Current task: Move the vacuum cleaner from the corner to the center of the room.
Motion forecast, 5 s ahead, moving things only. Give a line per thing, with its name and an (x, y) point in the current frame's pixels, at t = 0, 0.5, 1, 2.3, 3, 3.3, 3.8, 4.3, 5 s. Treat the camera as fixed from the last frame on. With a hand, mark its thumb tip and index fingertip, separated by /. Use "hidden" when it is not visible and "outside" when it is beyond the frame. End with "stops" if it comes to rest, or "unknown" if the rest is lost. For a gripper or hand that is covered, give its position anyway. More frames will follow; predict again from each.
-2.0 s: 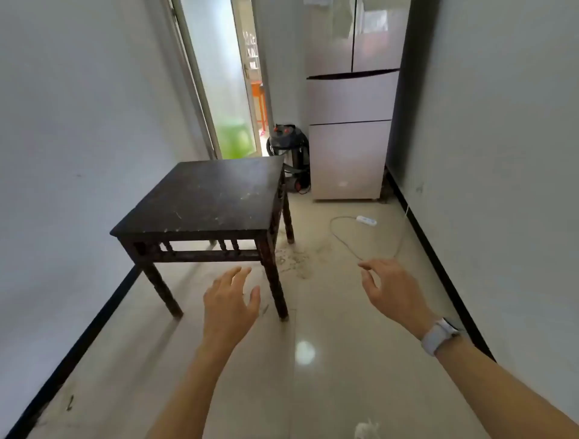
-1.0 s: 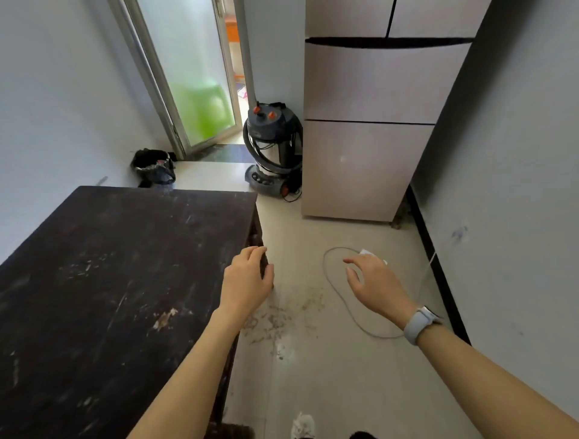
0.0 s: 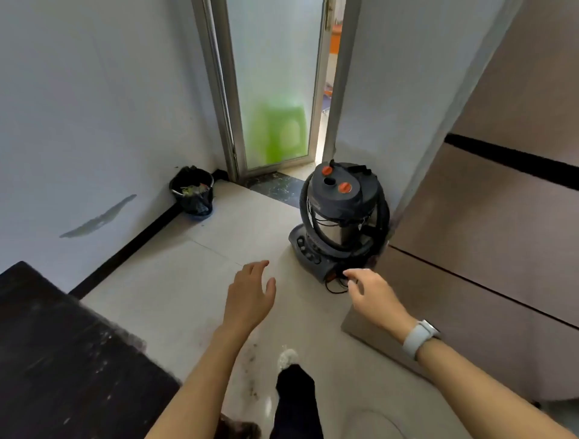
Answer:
grey canister vacuum cleaner: (342, 217) (342, 217) (342, 217) (308, 217) (296, 247) (305, 254) (298, 255) (292, 276) (313, 331)
left hand: (271, 277)/(267, 259) (263, 183)/(260, 176) (295, 140)/(296, 139) (319, 167)/(330, 170) (283, 199)/(293, 203) (314, 209)/(333, 205) (304, 217)/(322, 216) (297, 233)/(318, 236) (310, 282)/(335, 280)
right hand: (349, 281)/(343, 270) (305, 181)/(304, 181) (332, 157)/(334, 159) (313, 177)/(325, 176) (287, 206)/(296, 215) (299, 216)/(296, 224) (291, 225)/(286, 233) (283, 246)/(278, 252) (303, 311)/(300, 327)

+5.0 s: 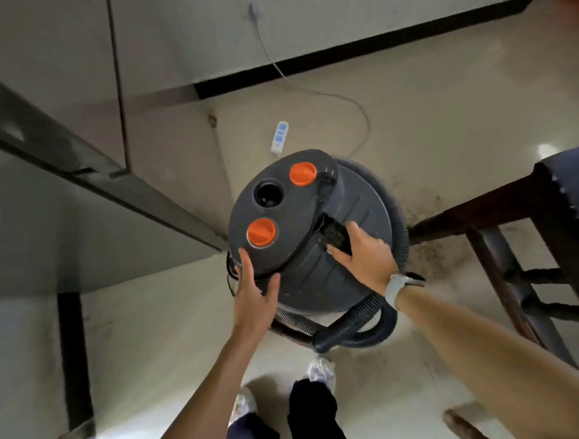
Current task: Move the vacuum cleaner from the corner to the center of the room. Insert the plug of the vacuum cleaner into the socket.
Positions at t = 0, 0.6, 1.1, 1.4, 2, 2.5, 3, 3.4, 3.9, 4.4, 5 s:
grey canister vacuum cleaner: (309, 234) (312, 183) (322, 143) (329, 144) (393, 89) (437, 36) outside outside (437, 103) stops
black power plug with cord: (326, 186) (326, 186) (326, 186) (326, 186) (326, 186) (326, 186) (326, 186) (326, 186) outside outside (321, 61)
left hand: (277, 272)/(241, 245) (300, 194)/(263, 147) (310, 158)/(273, 123) (299, 156)/(253, 121) (375, 89)/(335, 66) (403, 43)/(386, 18) outside outside outside outside (296, 91)/(289, 91)
right hand: (327, 241)/(343, 231) (339, 171)/(337, 144) (350, 120)/(367, 95) (321, 135)/(347, 123) (419, 61)/(428, 46) (417, 55)/(445, 22) outside outside outside (459, 12)/(454, 17) (327, 73)/(321, 75)

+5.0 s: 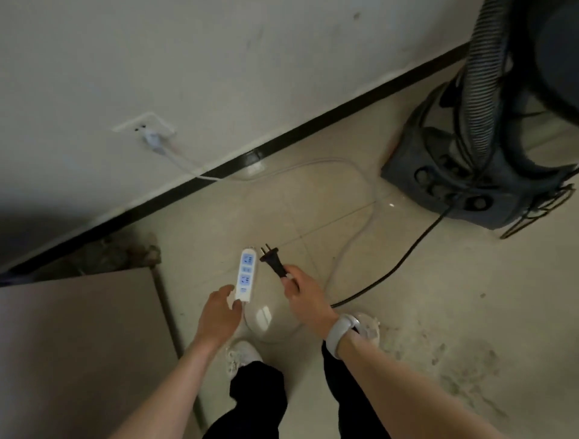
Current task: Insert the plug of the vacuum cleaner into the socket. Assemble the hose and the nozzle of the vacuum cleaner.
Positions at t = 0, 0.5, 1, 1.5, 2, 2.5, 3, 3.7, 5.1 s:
black ribbed hose with orange-collared nozzle: (484, 77) (484, 77) (484, 77) (484, 77) (484, 77) (484, 77) (484, 77) outside outside
black power plug with cord: (272, 260) (260, 263) (266, 254) (261, 258) (263, 254) stops
white and blue power strip: (245, 274) (249, 268) (260, 259) (261, 259) (265, 256) stops
left hand: (238, 300)/(232, 285) (254, 287)/(238, 273) (253, 274)/(244, 254) (253, 276)/(244, 257) (231, 267)/(218, 246) (358, 202)/(339, 140) outside outside outside
right hand: (286, 277)/(278, 270) (257, 262)/(259, 260) (258, 257)/(267, 257) (255, 262)/(258, 264) (245, 253)/(239, 237) (497, 209)/(496, 163) outside outside outside

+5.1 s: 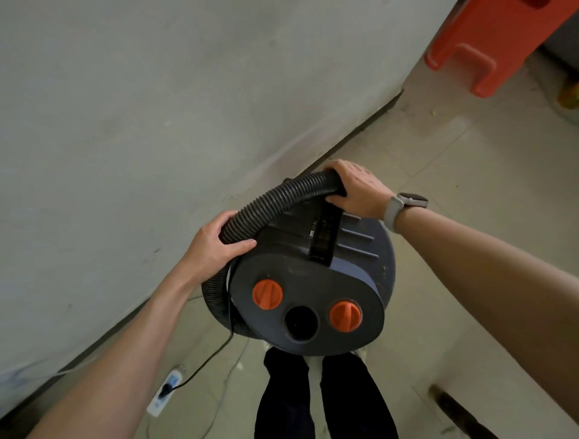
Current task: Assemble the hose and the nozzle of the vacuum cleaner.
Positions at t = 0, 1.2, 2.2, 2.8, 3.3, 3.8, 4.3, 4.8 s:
black ribbed hose with orange-collared nozzle: (271, 204) (283, 353) (287, 436) (271, 373) (196, 386) (169, 360) (144, 352) (175, 338)
left hand: (255, 241)/(250, 216) (248, 394)/(247, 355) outside/(208, 424) outside/(261, 407) outside (144, 403)/(146, 386) (133, 376)/(127, 370) (174, 343)/(164, 337)
right hand: (326, 199)/(323, 166) (295, 388)/(289, 352) (327, 435)/(336, 430) outside (240, 351)/(234, 354) (168, 387)/(172, 369) (236, 356)/(241, 345) (246, 343)/(256, 339)

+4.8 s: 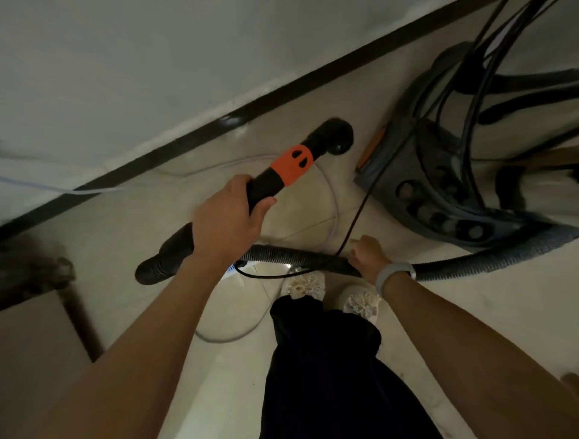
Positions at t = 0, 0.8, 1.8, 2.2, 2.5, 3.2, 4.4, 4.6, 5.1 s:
black ribbed hose with orange-collared nozzle: (258, 190) (297, 210) (515, 379) hidden hidden hidden hidden hidden hidden
left hand: (270, 191)/(247, 178) (316, 221)/(335, 180) (349, 340)/(379, 201) unknown
right hand: (351, 241)/(358, 239) (356, 168)/(330, 159) outside/(556, 353) unknown

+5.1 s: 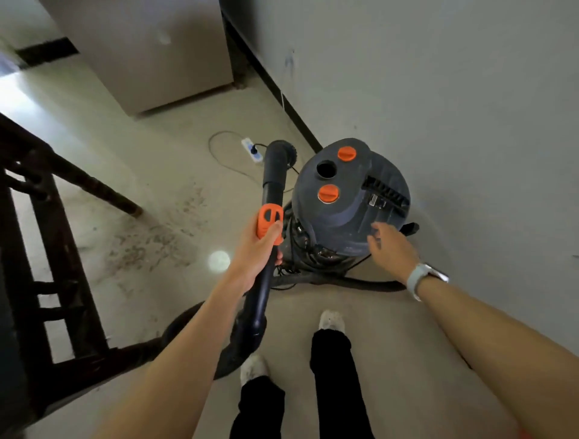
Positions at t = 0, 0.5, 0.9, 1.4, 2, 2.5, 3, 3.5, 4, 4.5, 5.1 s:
grey canister vacuum cleaner: (348, 201) (348, 200) (331, 199) (318, 200) (323, 207) stops
black ribbed hose with orange-collared nozzle: (265, 253) (283, 234) (271, 233) (247, 248) (258, 288) (242, 307) (233, 315) (242, 335) (276, 314) (283, 314) (285, 295)
left hand: (281, 224)/(282, 220) (291, 211)/(289, 206) (278, 209)/(277, 203) (255, 225)/(252, 216) (270, 280)/(258, 276) (253, 299)/(240, 286) (248, 310)/(238, 298) (265, 328)/(253, 318) (302, 319)/(291, 299) (305, 306)/(293, 304) (286, 302)/(290, 288)
right hand: (367, 236)/(372, 224) (375, 197)/(383, 192) (354, 198)/(367, 195) (330, 198)/(347, 204) (310, 265)/(304, 264) (304, 284)/(297, 282) (302, 300)/(301, 292) (309, 315)/(304, 310) (316, 315)/(306, 315) (325, 303)/(314, 289) (317, 320)/(322, 314)

